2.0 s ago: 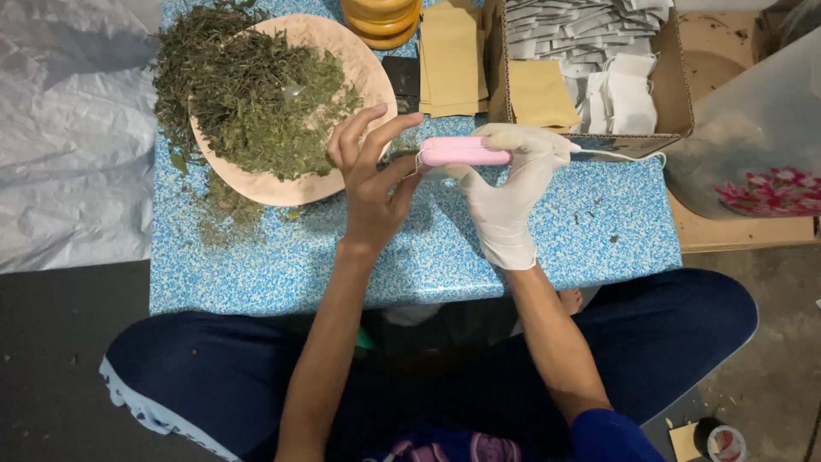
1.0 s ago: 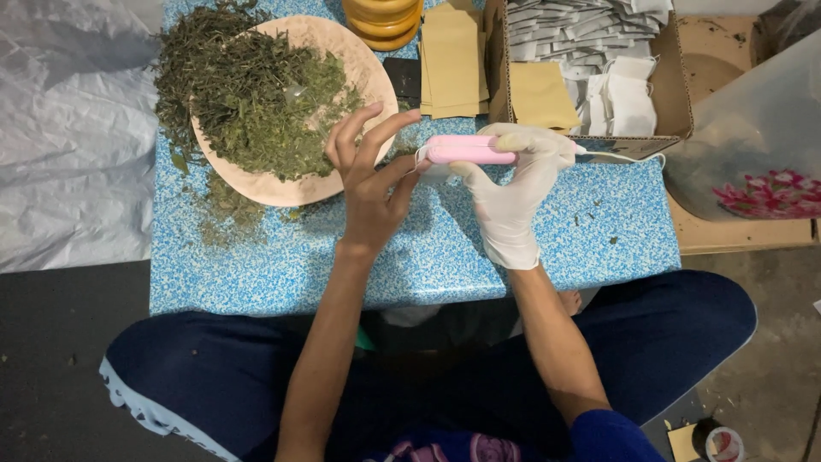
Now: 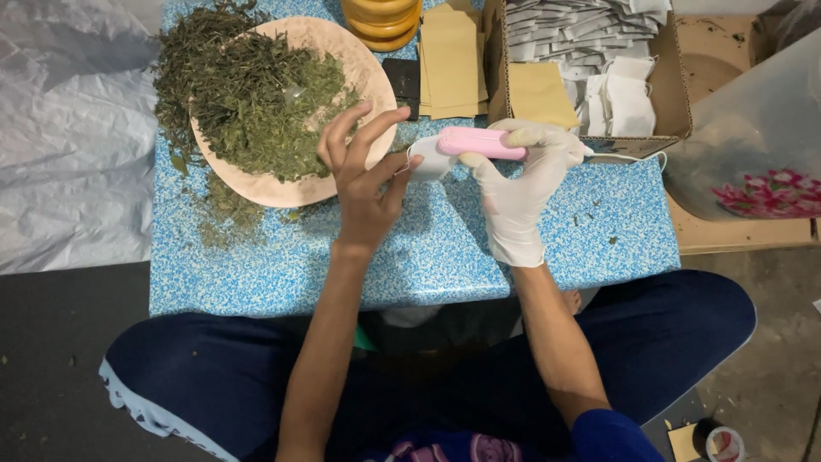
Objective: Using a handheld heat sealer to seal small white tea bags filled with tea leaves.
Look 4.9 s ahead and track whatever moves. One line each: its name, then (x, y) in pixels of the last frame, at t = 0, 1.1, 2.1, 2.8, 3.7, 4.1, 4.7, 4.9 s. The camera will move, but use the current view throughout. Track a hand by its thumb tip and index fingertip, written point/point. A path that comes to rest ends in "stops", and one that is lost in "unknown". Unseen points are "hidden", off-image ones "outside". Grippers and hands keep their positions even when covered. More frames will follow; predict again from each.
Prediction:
pink handheld heat sealer: (494, 144) (525, 133) (488, 146) (477, 152) (470, 156) (458, 162) stops
white tea bag with string: (431, 158) (386, 138) (419, 155) (440, 171) (438, 180) hidden hidden hidden
left hand: (426, 150)/(416, 163) (370, 135)/(368, 145) (413, 149)/(398, 166) (432, 156)/(426, 164) (437, 163)/(429, 168) (437, 180)/(428, 164) (426, 168)/(435, 162) (428, 169)/(433, 165)
right hand: (455, 151)/(513, 142) (493, 135)/(546, 137) (445, 161)/(498, 133) (440, 171)/(482, 136) (434, 164)/(479, 157) (427, 169)/(464, 166) (425, 193)/(488, 102) (425, 192)/(476, 104)

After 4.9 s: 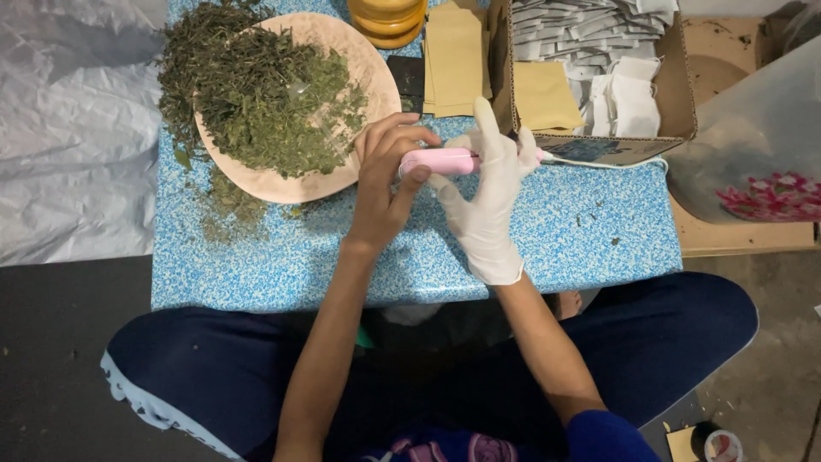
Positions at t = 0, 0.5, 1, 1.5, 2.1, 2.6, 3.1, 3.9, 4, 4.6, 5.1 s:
pink handheld heat sealer: (462, 160) (463, 163) (479, 156) (482, 156) (488, 156) (491, 155) (494, 154) (496, 151) (496, 152) (501, 148) (504, 146)
white tea bag with string: hidden hidden (442, 175) (445, 174) (443, 178) (440, 175) (438, 174) (429, 169) (429, 169) (421, 165) (417, 162)
left hand: (432, 166)/(437, 162) (436, 170)/(438, 166) (446, 168)/(435, 153) (447, 166)/(438, 165) (441, 160)/(440, 171) (441, 157)/(440, 169) (440, 161)/(436, 171) (430, 154)/(430, 161) (429, 155)/(429, 161) (417, 149)/(418, 160) (412, 143)/(410, 159)
right hand: (429, 189)/(481, 101) (425, 186)/(490, 98) (442, 173)/(493, 108) (449, 173)/(492, 114) (457, 181)/(503, 117) (449, 172)/(501, 121) (449, 166)/(506, 142) (448, 157)/(501, 150) (448, 157)/(500, 151) (460, 154)/(511, 151) (461, 151)/(510, 149)

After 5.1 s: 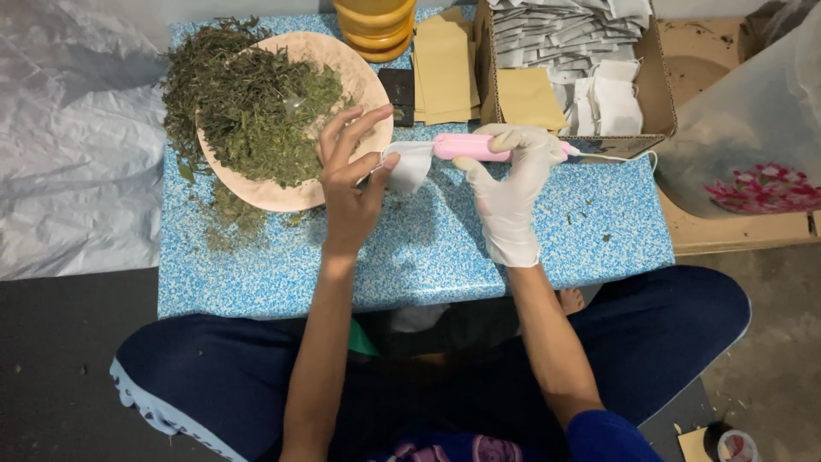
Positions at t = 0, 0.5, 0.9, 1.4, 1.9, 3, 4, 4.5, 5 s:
pink handheld heat sealer: (489, 148) (495, 143) (483, 148) (470, 153) (466, 157) stops
white tea bag with string: (408, 167) (404, 154) (415, 158) (414, 162) (418, 159) (430, 180) stops
left hand: (402, 149)/(402, 165) (381, 149)/(400, 146) (399, 152)/(415, 161) (400, 151)/(418, 153) (406, 164)/(422, 178) (411, 168)/(430, 164) (420, 170)/(434, 154) (425, 172)/(431, 158) (420, 166)/(430, 163)
right hand: (448, 154)/(495, 151) (459, 151)/(501, 127) (445, 169)/(491, 113) (431, 180)/(480, 115) (426, 181)/(472, 117) (424, 186)/(464, 127) stops

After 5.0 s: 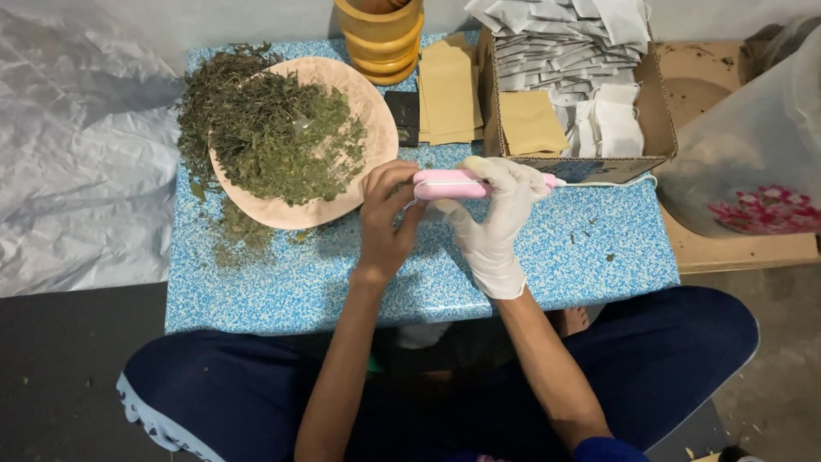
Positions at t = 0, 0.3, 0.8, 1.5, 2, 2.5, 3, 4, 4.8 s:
pink handheld heat sealer: (468, 184) (472, 184) (476, 182) (480, 182) (482, 179) (487, 177) (494, 174) (505, 173) (463, 155)
white tea bag with string: (435, 204) (438, 204) (439, 200) (437, 199) (433, 194) (430, 191) (426, 185) (406, 182) (417, 169)
left hand: (426, 188)/(436, 185) (429, 190)/(435, 188) (432, 189)/(434, 191) (430, 188)/(430, 195) (428, 185)/(425, 196) (424, 184)/(421, 197) (418, 181)/(417, 193) (397, 176)/(405, 194) (411, 165)/(411, 159)
right hand: (430, 205)/(468, 155) (432, 205)/(470, 159) (438, 202)/(475, 167) (440, 193)/(487, 173) (444, 187)/(493, 179) (445, 179)/(494, 175) (454, 176)/(501, 173) (464, 195)/(506, 163) (413, 175)/(467, 109)

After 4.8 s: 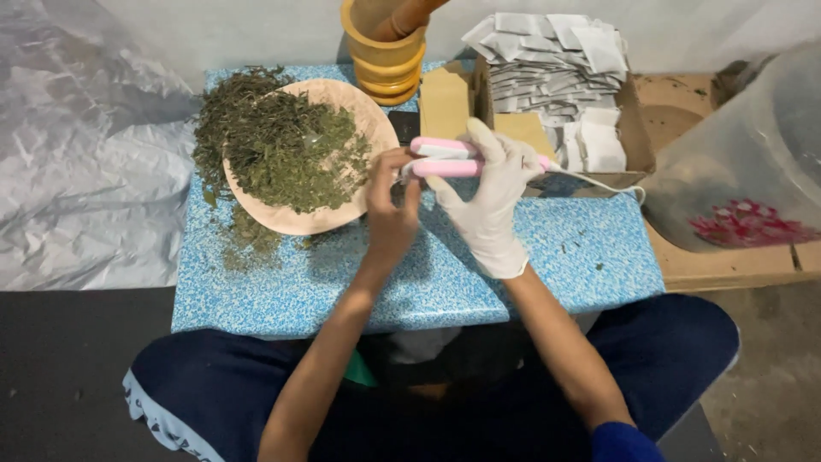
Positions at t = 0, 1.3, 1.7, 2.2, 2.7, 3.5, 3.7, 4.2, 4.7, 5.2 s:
pink handheld heat sealer: (467, 162) (469, 169) (468, 170) (467, 171) (463, 174) (466, 176) (466, 175) (471, 175) (472, 179) (466, 183)
white tea bag with string: (422, 176) (436, 188) (436, 190) (436, 190) (438, 172) (440, 174) (441, 173) (442, 174) (440, 195) hidden
left hand: (417, 171)/(417, 166) (427, 176)/(422, 180) (429, 177)/(425, 180) (433, 177)/(426, 178) (431, 179)/(425, 176) (433, 179)/(428, 179) (435, 180)/(429, 178) (433, 179)/(429, 179) (435, 182)/(430, 183) (439, 193)/(437, 162)
right hand: (420, 179)/(471, 120) (429, 190)/(466, 139) (430, 192)/(465, 143) (427, 192)/(465, 144) (423, 188)/(448, 142) (423, 194)/(453, 144) (426, 198)/(453, 142) (431, 196)/(458, 147) (432, 194)/(460, 160) (423, 188)/(460, 170)

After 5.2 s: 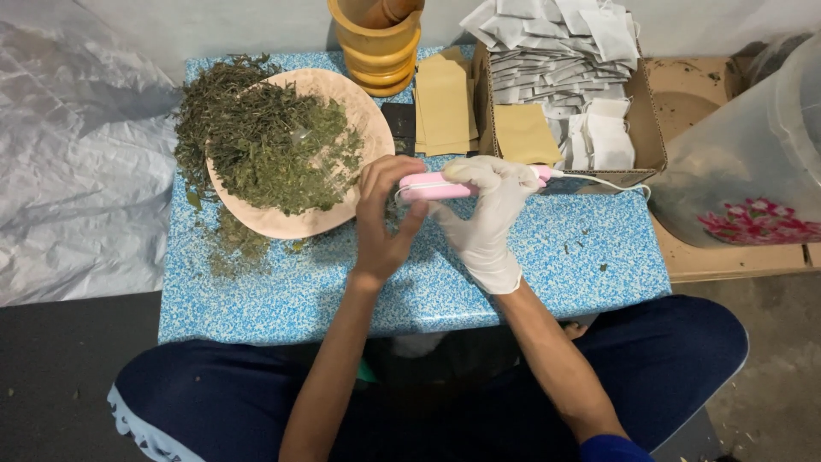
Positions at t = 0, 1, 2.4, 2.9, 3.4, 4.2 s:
pink handheld heat sealer: (455, 187) (455, 188) (465, 182) (470, 181) (476, 177) (486, 171)
left hand: (426, 200)/(425, 166) (422, 200)/(431, 178) (423, 189)/(431, 192) (421, 187)/(421, 199) (418, 185)/(417, 195) (414, 183)/(420, 184)
right hand: (411, 193)/(449, 174) (410, 190)/(446, 162) (418, 204)/(460, 169) (421, 196)/(467, 172) (430, 185)/(475, 172) (443, 177)/(489, 169)

